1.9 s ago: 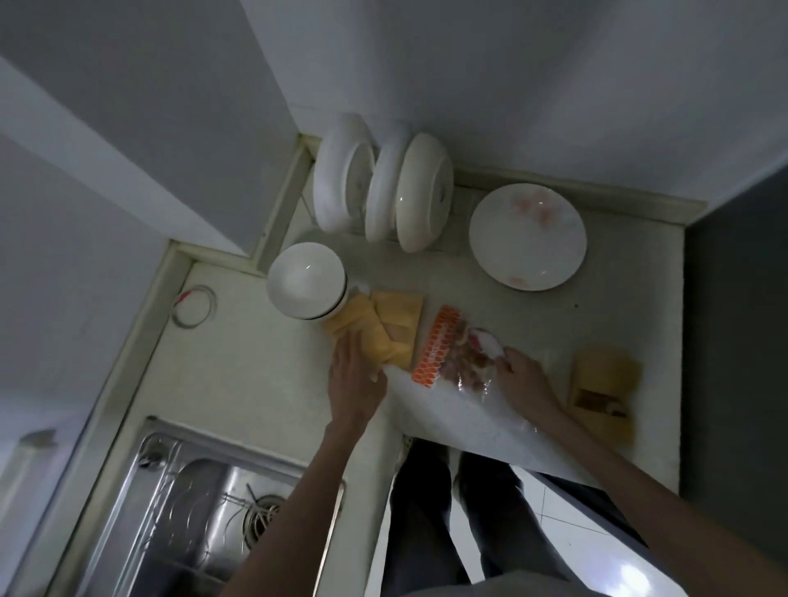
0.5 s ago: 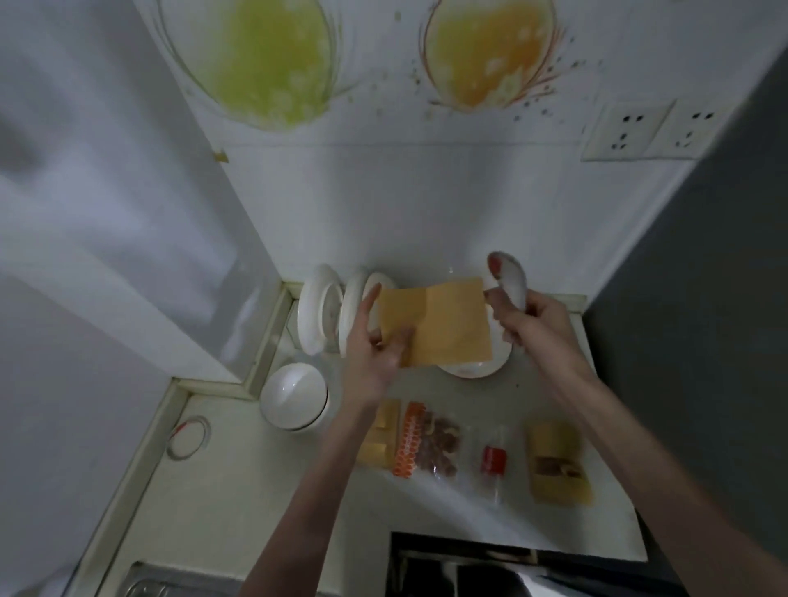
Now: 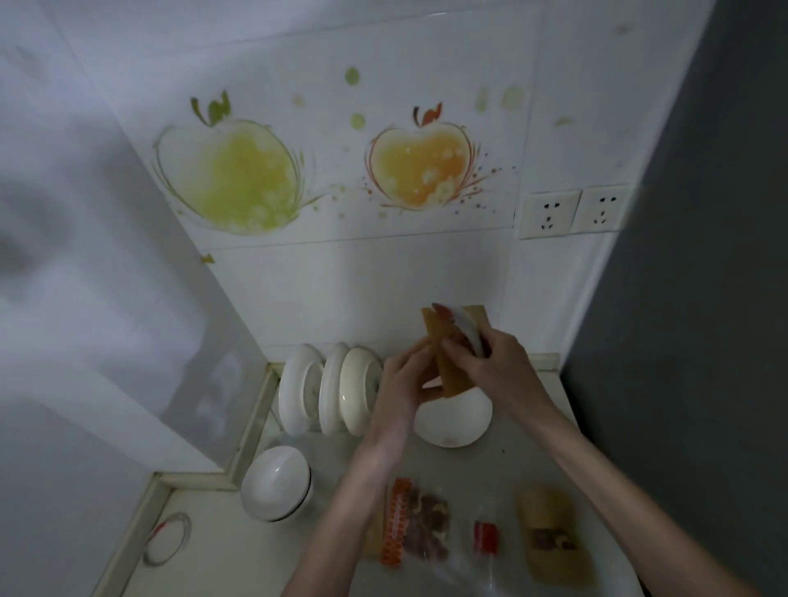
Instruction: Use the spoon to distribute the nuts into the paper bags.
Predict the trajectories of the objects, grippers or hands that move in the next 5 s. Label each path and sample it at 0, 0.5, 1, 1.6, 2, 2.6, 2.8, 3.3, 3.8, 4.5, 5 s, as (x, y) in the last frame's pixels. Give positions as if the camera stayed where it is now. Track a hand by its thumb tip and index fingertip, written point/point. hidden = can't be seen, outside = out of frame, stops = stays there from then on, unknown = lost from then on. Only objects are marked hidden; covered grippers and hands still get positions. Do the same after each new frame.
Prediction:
white ceramic spoon with red pattern: (463, 326) (481, 316) (492, 313) (438, 421) (440, 441) (431, 453) (426, 452) (451, 463) (470, 478) (526, 545) (497, 524)
brown paper bag: (453, 350) (463, 335) (479, 333) (428, 461) (448, 487) (427, 470) (427, 473) (432, 487) (464, 513) (383, 541) (393, 545)
left hand: (433, 346)/(460, 334) (450, 327)/(470, 323) (471, 337)/(486, 318) (435, 432)/(443, 432) (438, 460)/(448, 467) (419, 462)/(406, 479) (443, 476)/(442, 454) (425, 478)/(439, 455) (508, 547)/(475, 469) (400, 530)/(389, 513) (414, 525)/(405, 511)
right hand: (441, 339)/(446, 343) (444, 334)/(459, 344) (457, 323)/(475, 348) (438, 425)/(418, 449) (441, 448)/(434, 466) (438, 455)/(448, 476) (432, 456)/(429, 471) (444, 479)/(447, 496) (464, 491)/(476, 511) (523, 555)/(532, 557) (498, 535)/(511, 543)

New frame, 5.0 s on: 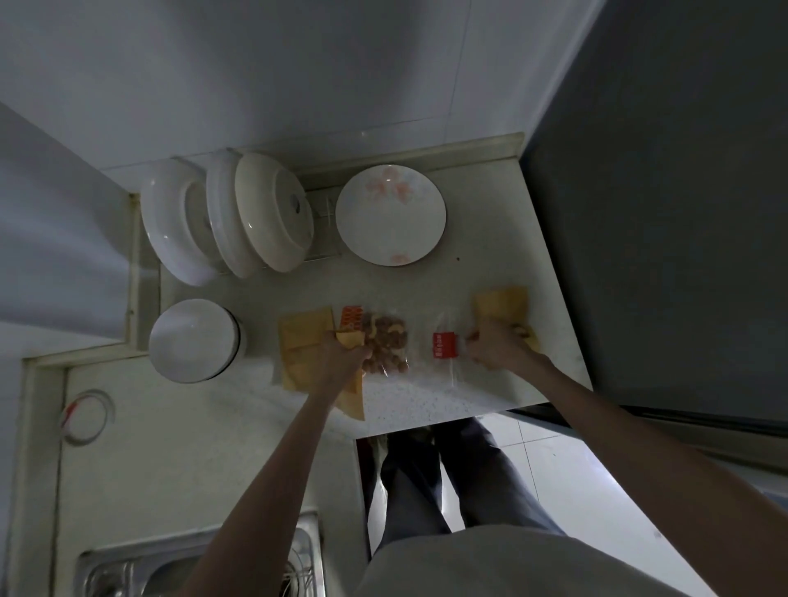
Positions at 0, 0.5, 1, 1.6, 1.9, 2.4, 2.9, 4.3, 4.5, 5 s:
white ceramic spoon with red pattern: (459, 336) (431, 323) (412, 330) hidden hidden hidden hidden (484, 299) (489, 293) (442, 295)
brown paper bag: (351, 373) (347, 356) (346, 355) (346, 351) (346, 348) (349, 345) (345, 340) (344, 338) (346, 339) (398, 303)
clear plastic bag of nuts: (398, 345) (398, 320) (391, 320) (379, 308) (372, 305) (366, 299) (371, 303) (398, 302) stops
left hand: (371, 352)/(358, 339) (365, 350)/(359, 335) (361, 355)/(359, 338) (362, 344)/(358, 330) (362, 335)/(356, 326) (360, 334)/(354, 327) (358, 326)/(356, 313) (355, 319)/(352, 312) (365, 317)/(344, 310) (420, 313)/(398, 289)
right hand: (460, 344)/(474, 350) (454, 318)/(444, 313) (440, 325)/(445, 334) (421, 314)/(423, 324) (410, 298)/(413, 312) (409, 312)/(400, 310) (413, 311)/(400, 320) (498, 305)/(496, 304) (511, 299)/(504, 294) (470, 282)/(463, 287)

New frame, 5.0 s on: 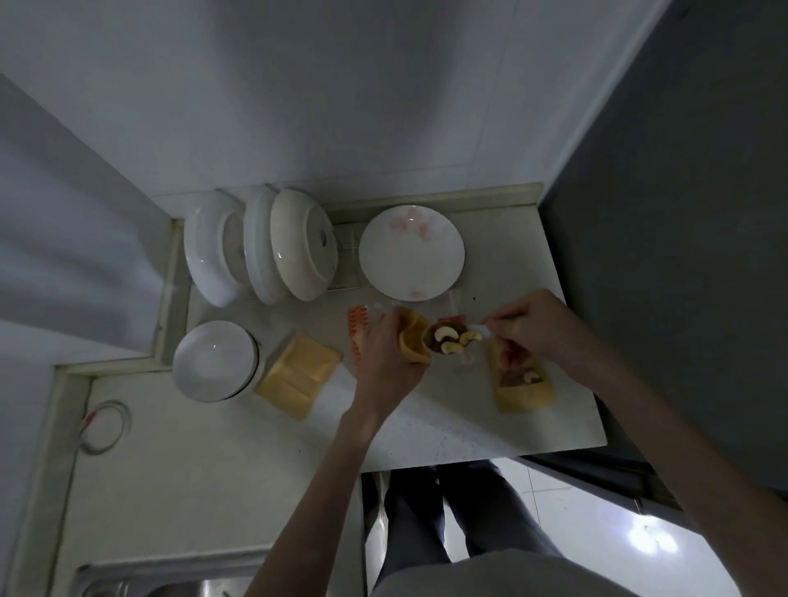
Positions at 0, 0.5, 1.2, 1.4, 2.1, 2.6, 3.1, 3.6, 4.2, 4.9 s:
white ceramic spoon with red pattern: (458, 336) (445, 336) (515, 314) (520, 322) (448, 333) (433, 354) hidden hidden hidden (480, 331)
brown paper bag: (414, 340) (423, 344) (373, 327) (367, 332) (368, 367) (371, 379) (372, 378) (372, 384) (366, 381) (372, 378)
clear plastic bag of nuts: (371, 336) (371, 336) (371, 336) (371, 336) (371, 336) (420, 351) (404, 350) (395, 352) (404, 349) (414, 349)
left hand: (435, 350)/(415, 326) (439, 355)/(419, 325) (405, 334)/(378, 307) (398, 335)/(371, 313) (394, 351)/(369, 338) (397, 378)/(381, 354) (391, 374)/(379, 350) (384, 387)/(380, 365) (384, 380)/(379, 357) (387, 377)/(384, 362)
right hand: (485, 325)/(479, 330) (477, 324)/(493, 337) (546, 309)/(532, 310) (547, 318)/(534, 325) (468, 325)/(475, 341) (468, 355)/(448, 347) (445, 350)/(443, 358) (428, 362)/(416, 368) (432, 337)/(427, 344) (494, 332)/(485, 329)

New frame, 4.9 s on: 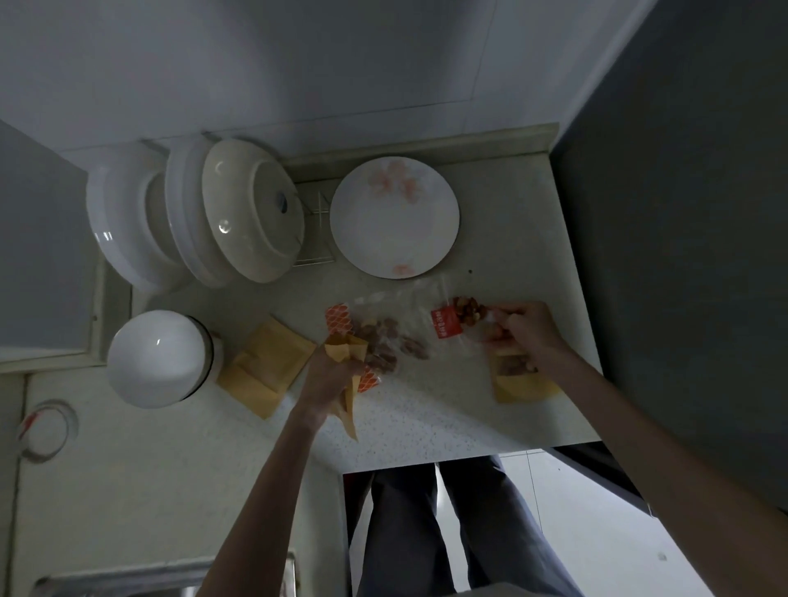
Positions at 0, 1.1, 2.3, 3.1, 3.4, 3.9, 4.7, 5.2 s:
white ceramic spoon with red pattern: (477, 313) (490, 229) (387, 236) (572, 306) (534, 329) (465, 301) (419, 347) (415, 340)
brown paper bag: (348, 373) (377, 277) (348, 267) (306, 335) (330, 384) (350, 389) (342, 375) (353, 374)
clear plastic bag of nuts: (394, 332) (394, 332) (394, 332) (394, 332) (394, 332) (394, 332) (398, 339) (383, 347)
left hand: (366, 372)/(363, 354) (432, 296)/(368, 237) (421, 292)/(331, 203) (346, 356)/(305, 297) (365, 375)/(333, 350) (374, 365)/(348, 354) (368, 381)/(352, 357) (377, 376)/(357, 347)
right hand: (493, 314)/(483, 310) (535, 206)/(522, 229) (455, 142)/(443, 173) (641, 289)/(602, 292) (566, 317)/(549, 334) (483, 298)/(484, 312) (450, 345)/(437, 342) (427, 343)/(426, 349)

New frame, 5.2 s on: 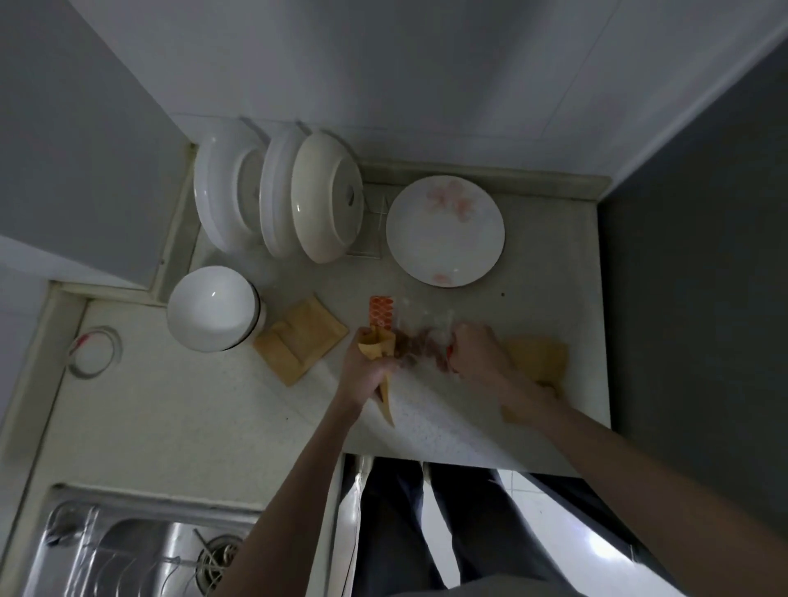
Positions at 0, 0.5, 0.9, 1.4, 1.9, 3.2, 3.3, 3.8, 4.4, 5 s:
white ceramic spoon with red pattern: (441, 345) (438, 339) (435, 334) (508, 338) (512, 320) (509, 282) (544, 278) (610, 342) (585, 380) (600, 387)
brown paper bag: (379, 363) (376, 364) (366, 362) (364, 363) (410, 337) (378, 386) (397, 384) (499, 355) (564, 375) (573, 420)
left hand: (400, 369)/(388, 340) (395, 366)/(387, 340) (379, 360)/(381, 350) (381, 356)/(371, 355) (434, 358)/(410, 316) (399, 345)/(420, 303) (415, 336)/(448, 317) (551, 351)/(532, 320) (613, 387)/(563, 353) (541, 393)/(545, 396)
right hand: (451, 350)/(449, 355) (438, 351)/(429, 361) (469, 347)/(455, 345) (529, 348)/(519, 343) (548, 317)/(531, 320) (545, 323)/(516, 333) (565, 324)/(534, 331) (587, 376)/(584, 372) (558, 403)/(558, 395) (589, 402)/(589, 413)

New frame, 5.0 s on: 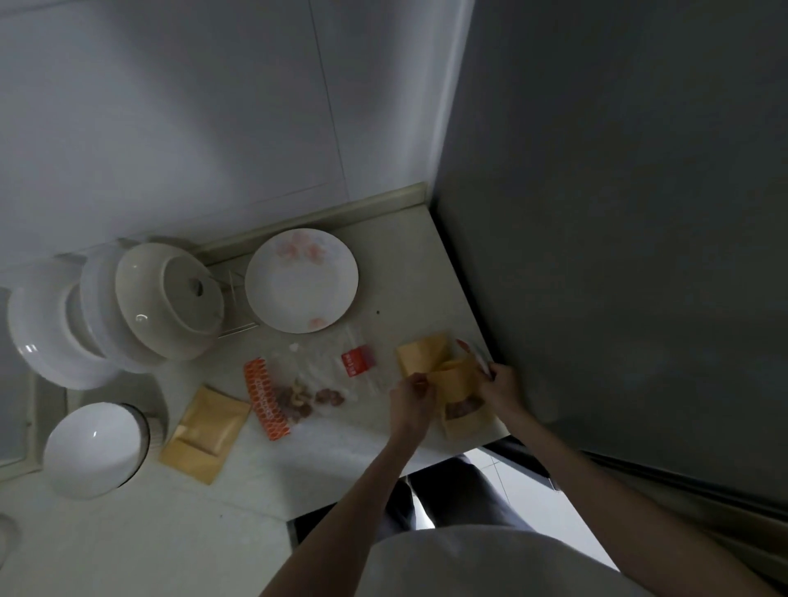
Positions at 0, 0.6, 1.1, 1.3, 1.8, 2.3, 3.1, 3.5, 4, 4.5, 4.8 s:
white ceramic spoon with red pattern: (477, 358) (469, 348) (377, 389) (356, 399) (350, 412) (315, 407) (167, 267) (277, 220) (245, 245) (180, 281) (189, 295)
brown paper bag: (206, 433) (206, 433) (206, 433) (217, 421) (222, 419) (203, 426) (194, 283) (221, 225) (240, 269) (256, 317) (252, 325)
left hand: (431, 386)/(437, 386) (401, 381)/(398, 372) (226, 459)/(215, 443) (218, 455)/(184, 435) (210, 464)/(176, 434) (184, 474)/(163, 449) (124, 392)/(82, 333) (82, 301)/(122, 267) (133, 323)/outside (148, 337)/(167, 312) (177, 340)/(172, 339)
right hand: (475, 374)/(475, 384) (482, 366)/(478, 365) (393, 396)/(388, 408) (375, 409)/(371, 419) (367, 418)/(362, 433) (329, 420)/(314, 420) (135, 289)/(150, 325) (260, 249)/(277, 300) (231, 270)/(284, 306) (155, 298)/(126, 295) (156, 312)/(120, 310)

